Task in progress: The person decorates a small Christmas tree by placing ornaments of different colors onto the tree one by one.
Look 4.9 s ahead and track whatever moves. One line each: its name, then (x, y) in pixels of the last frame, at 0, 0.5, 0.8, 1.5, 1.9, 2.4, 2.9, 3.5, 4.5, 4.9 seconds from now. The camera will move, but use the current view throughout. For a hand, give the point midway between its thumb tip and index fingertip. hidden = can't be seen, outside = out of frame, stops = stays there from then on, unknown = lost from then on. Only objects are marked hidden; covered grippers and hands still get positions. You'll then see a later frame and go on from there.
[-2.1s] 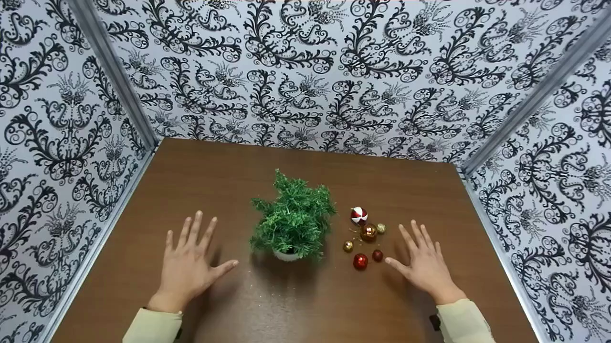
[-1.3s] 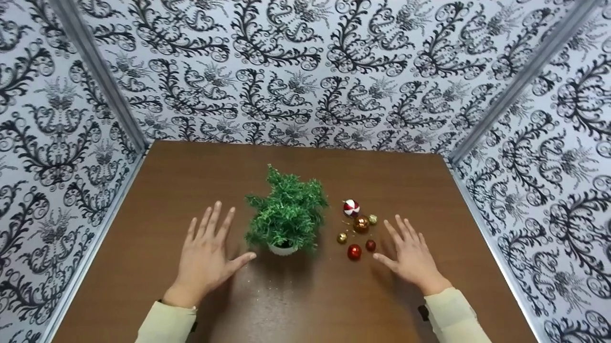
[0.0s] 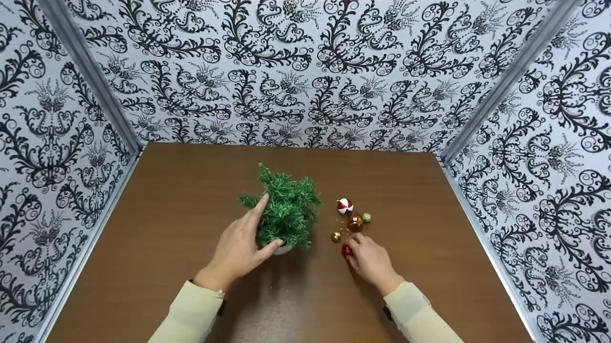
large shiny red ball ornament: (347, 251) (347, 250) (347, 250) (337, 244) (329, 244) (321, 243) (317, 242) (311, 242) (301, 244) (284, 252)
left hand: (276, 222) (276, 221) (276, 222) (276, 222) (277, 222) (276, 221) (277, 221) (283, 235) (284, 232) (285, 229)
right hand: (348, 252) (349, 251) (348, 250) (338, 248) (330, 249) (324, 246) (320, 246) (314, 247) (304, 247) (295, 244)

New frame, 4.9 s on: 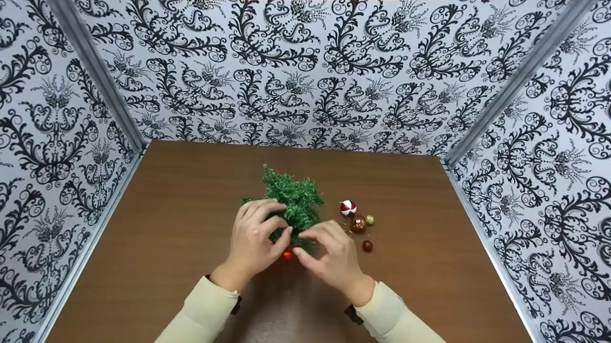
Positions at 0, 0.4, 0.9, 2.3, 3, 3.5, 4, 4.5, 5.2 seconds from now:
large shiny red ball ornament: (287, 253) (288, 252) (294, 242) (285, 245) stops
left hand: (289, 230) (290, 226) (288, 222) (286, 212) (287, 212) (291, 218) (295, 222) (299, 219) (294, 221)
right hand: (299, 246) (293, 239) (300, 226) (299, 218) (344, 217) (368, 244) stops

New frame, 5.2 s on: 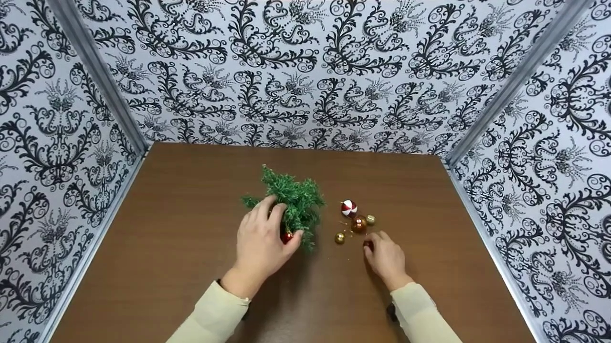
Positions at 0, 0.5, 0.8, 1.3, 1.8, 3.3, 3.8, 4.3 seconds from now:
small dark red ball ornament: (368, 245) (367, 245) (367, 245) (367, 244) (367, 245) (364, 242) (344, 236) (320, 241)
left hand: (294, 220) (287, 220) stops
right hand: (367, 246) (367, 246) (367, 246) (367, 246) (367, 246) (365, 245) (346, 240) (322, 245)

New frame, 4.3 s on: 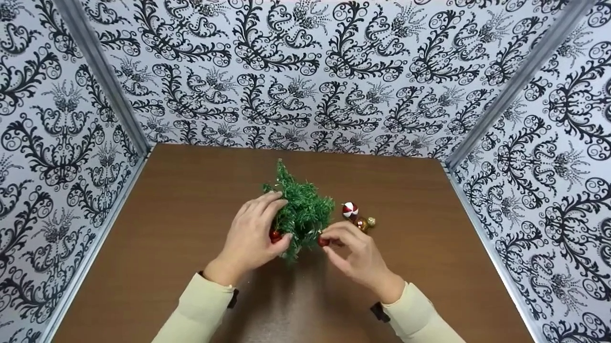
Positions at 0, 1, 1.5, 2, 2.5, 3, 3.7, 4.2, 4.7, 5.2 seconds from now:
small dark red ball ornament: (324, 241) (305, 244) (298, 250) (292, 255) (290, 252) (295, 241) hidden hidden hidden (303, 245)
left hand: (290, 220) (293, 236) (291, 237) (292, 239) (283, 238) (284, 230) (286, 228) (286, 229) (293, 226) (294, 225)
right hand: (325, 246) (310, 249) (298, 246) (295, 243) (298, 241) (300, 231) (303, 226) (304, 227) (306, 226) (353, 223)

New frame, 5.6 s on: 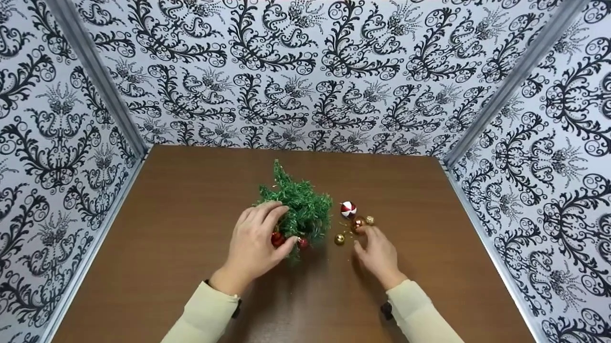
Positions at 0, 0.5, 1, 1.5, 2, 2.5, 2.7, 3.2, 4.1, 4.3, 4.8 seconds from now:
left hand: (293, 225) (293, 225) (294, 224) (290, 225) (281, 225) (275, 225) stops
right hand: (358, 238) (341, 239) stops

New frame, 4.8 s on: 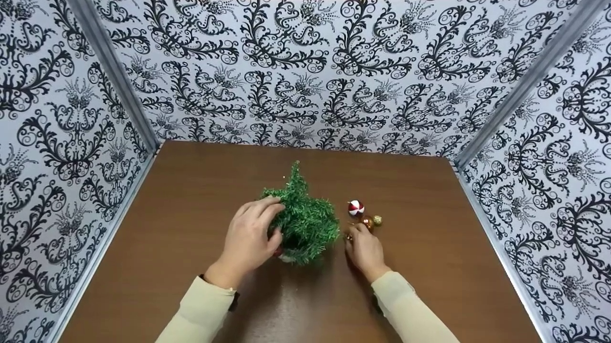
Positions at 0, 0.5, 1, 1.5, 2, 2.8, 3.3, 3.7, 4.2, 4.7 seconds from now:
small shiny gold ball ornament: (349, 238) (353, 233) (353, 236) (345, 243) (330, 253) (315, 255) (314, 262) (305, 260) (305, 260) (310, 264)
left hand: (283, 219) (284, 219) (285, 220) (291, 224) (294, 227) (306, 249) (303, 242) (306, 245) stops
right hand: (349, 239) (353, 235) (356, 240) (347, 246) (332, 257) (318, 260) (318, 265) (314, 255) (310, 251) (320, 256)

